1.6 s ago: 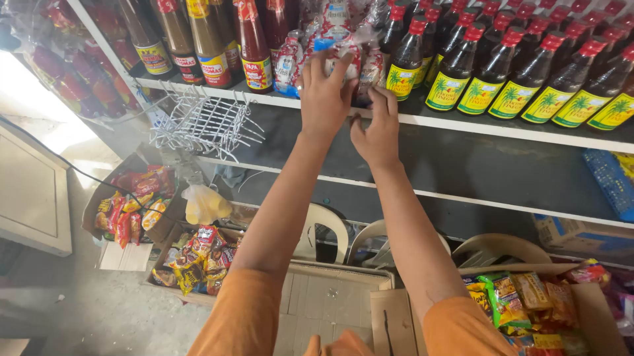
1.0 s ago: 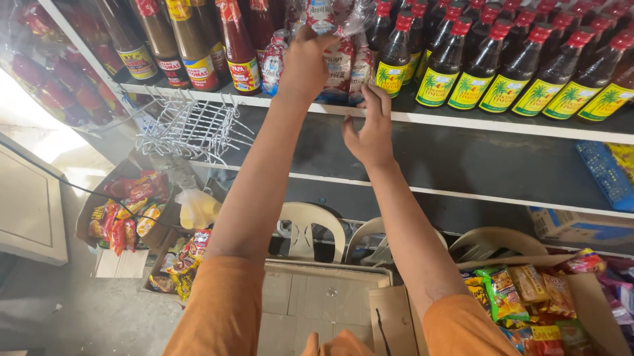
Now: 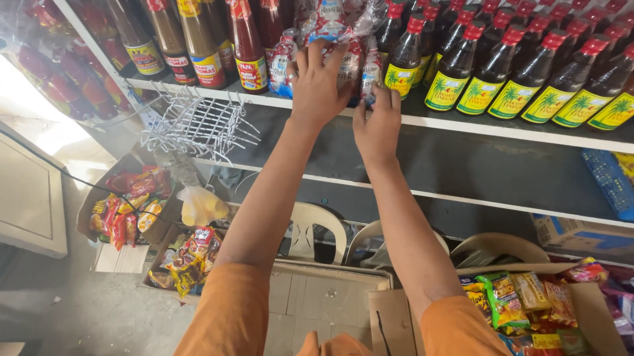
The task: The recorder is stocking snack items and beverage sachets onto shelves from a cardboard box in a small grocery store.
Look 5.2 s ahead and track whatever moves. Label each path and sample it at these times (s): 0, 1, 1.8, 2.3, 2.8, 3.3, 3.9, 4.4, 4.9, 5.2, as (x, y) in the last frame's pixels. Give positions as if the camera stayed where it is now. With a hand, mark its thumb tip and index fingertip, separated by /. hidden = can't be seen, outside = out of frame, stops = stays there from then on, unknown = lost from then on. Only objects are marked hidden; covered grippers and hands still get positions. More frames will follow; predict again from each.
blue and orange Cheez Chips packets: hidden hidden hidden (478, 353) (478, 353) (478, 353) outside stops
left hand: (349, 86)/(344, 43) (336, 99)/(340, 47) (335, 120)/(311, 83) (352, 222)/(364, 214) (429, 299)/(431, 300) (451, 340)/(453, 334) (458, 338)/(461, 332) (458, 348)/(460, 340) (453, 351)/(456, 342) (456, 350)/(454, 341)
right hand: (362, 102)/(373, 85) (364, 104)/(373, 82) (360, 110)/(378, 88) (366, 217)/(360, 195) (436, 305)/(449, 297) (502, 354)/(515, 343) (505, 355)/(516, 341) outside outside outside

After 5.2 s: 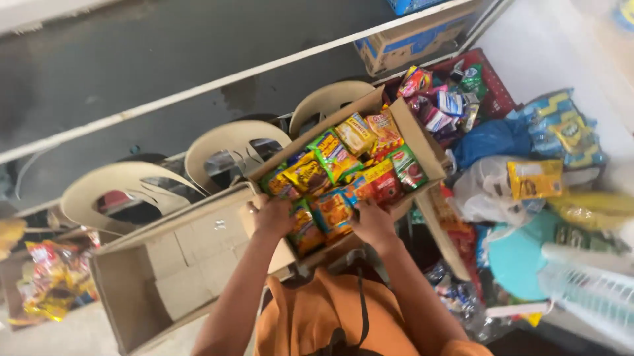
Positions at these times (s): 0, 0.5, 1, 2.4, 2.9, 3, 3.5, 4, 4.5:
blue and orange Cheez Chips packets: (334, 212) (334, 212) (364, 186) (348, 158) (363, 181) (366, 187) (381, 179) (379, 156) (376, 174)
red Nescafe sachet pack with yellow strip: (382, 182) (382, 182) (394, 164) (424, 126) stops
left hand: (294, 222)/(292, 215) (382, 171)/(363, 155) (368, 187)/(358, 165) (324, 146)/(333, 145) (353, 203)/(328, 181) (351, 221)/(328, 188) (336, 215)/(315, 194) (350, 180)/(334, 171) (363, 177)/(335, 165)
right hand: (351, 218)/(357, 207) (404, 170)/(407, 158) (402, 175)/(408, 159) (353, 161)/(347, 152) (370, 186)/(368, 178) (376, 195)/(383, 185) (386, 183)/(388, 182) (389, 163)/(386, 154) (380, 179)/(372, 167)

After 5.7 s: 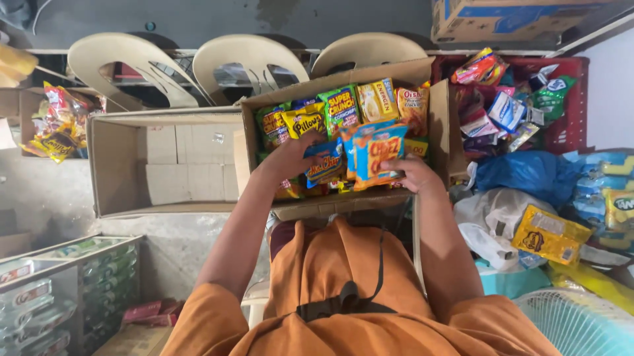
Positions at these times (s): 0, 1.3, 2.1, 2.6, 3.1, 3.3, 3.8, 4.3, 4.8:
blue and orange Cheez Chips packets: (376, 155) (369, 162) (357, 157) (359, 153) (353, 149) (353, 152) (351, 154) (380, 150) (393, 147)
blue Mr. Chips packets: (323, 165) (330, 191) (330, 191) (330, 191) (330, 191) (330, 191) (330, 191) (330, 191) (330, 177)
left hand: (320, 162)/(321, 138) (357, 166)/(347, 164) (347, 155)/(342, 153) (333, 145)/(341, 149) (323, 132)/(332, 130) (332, 130)/(334, 138) (321, 133)/(336, 139) (328, 151)/(321, 145) (328, 190)/(326, 175)
right hand: (386, 164)/(380, 153) (375, 162)/(377, 147) (362, 147)/(364, 142) (376, 133)/(370, 130) (377, 127)/(370, 126) (375, 129)/(367, 128) (377, 133)/(366, 131) (384, 142)/(388, 135) (398, 138)/(401, 127)

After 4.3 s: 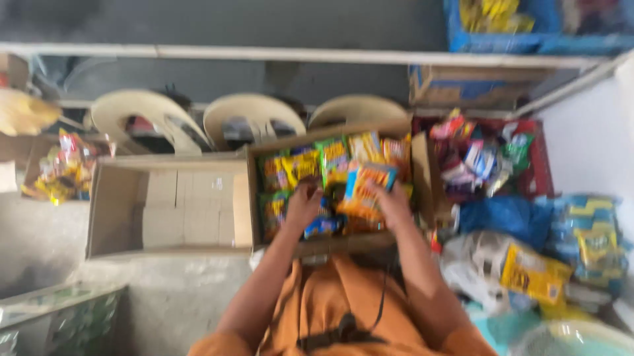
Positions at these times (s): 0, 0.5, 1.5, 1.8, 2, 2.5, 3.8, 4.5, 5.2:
blue and orange Cheez Chips packets: (367, 190) (378, 187) (393, 183) (385, 192) (382, 202) (356, 189) (353, 200) (355, 197) (347, 198)
blue Mr. Chips packets: (321, 223) (321, 212) (303, 204) (307, 224) stops
left hand: (319, 189)/(313, 185) (319, 228)/(317, 214) (340, 218)/(339, 190) (341, 206)/(344, 195) (344, 194)/(336, 183) (339, 179)/(333, 164) (355, 219)/(337, 185) (358, 218)/(339, 184) (344, 224)/(330, 190)
right hand: (370, 183)/(374, 177) (381, 178)/(384, 170) (405, 176)/(402, 165) (389, 190)/(387, 177) (394, 201)/(387, 182) (360, 187)/(361, 171) (355, 201)/(356, 187) (362, 198)/(364, 181) (353, 208)/(364, 185)

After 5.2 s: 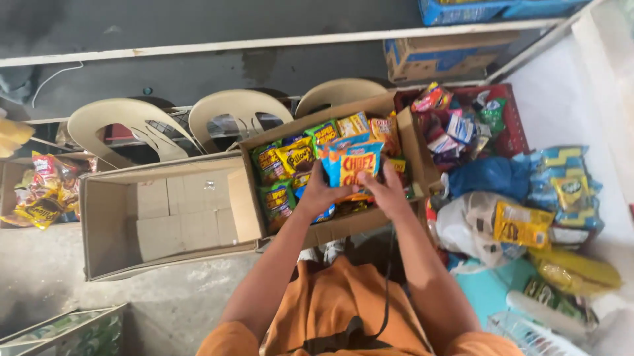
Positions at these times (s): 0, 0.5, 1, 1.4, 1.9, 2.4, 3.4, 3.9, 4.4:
blue and orange Cheez Chips packets: (355, 165) (359, 144) (374, 116) (381, 107) (387, 63) outside outside outside outside
left hand: (355, 188)/(337, 161) (359, 166)/(340, 137) (383, 130)/(362, 106) (385, 122)/(365, 97) (392, 78)/(367, 53) outside outside outside outside
right hand: (361, 173)/(368, 152) (368, 157)/(374, 134) (386, 127)/(389, 108) (390, 119)/(390, 98) (395, 74)/(396, 47) outside outside outside outside

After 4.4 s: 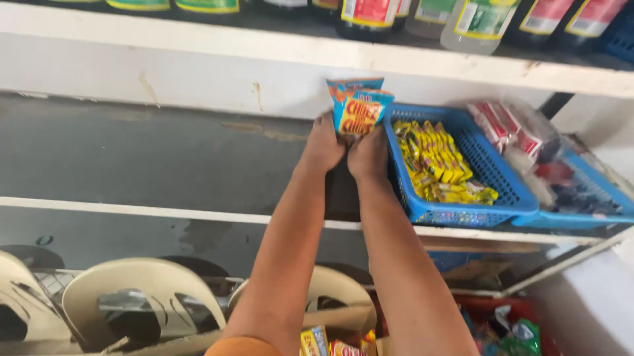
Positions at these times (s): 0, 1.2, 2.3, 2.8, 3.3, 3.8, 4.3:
blue and orange Cheez Chips packets: (359, 112) (328, 203) stops
blue Mr. Chips packets: outside outside outside outside outside outside (317, 297)
left hand: (349, 137)/(334, 107) (342, 214)/(329, 178) outside outside outside outside (302, 342)/(272, 290)
right hand: (355, 136)/(370, 122) (346, 203)/(345, 185) outside outside outside outside (298, 335)/(315, 297)

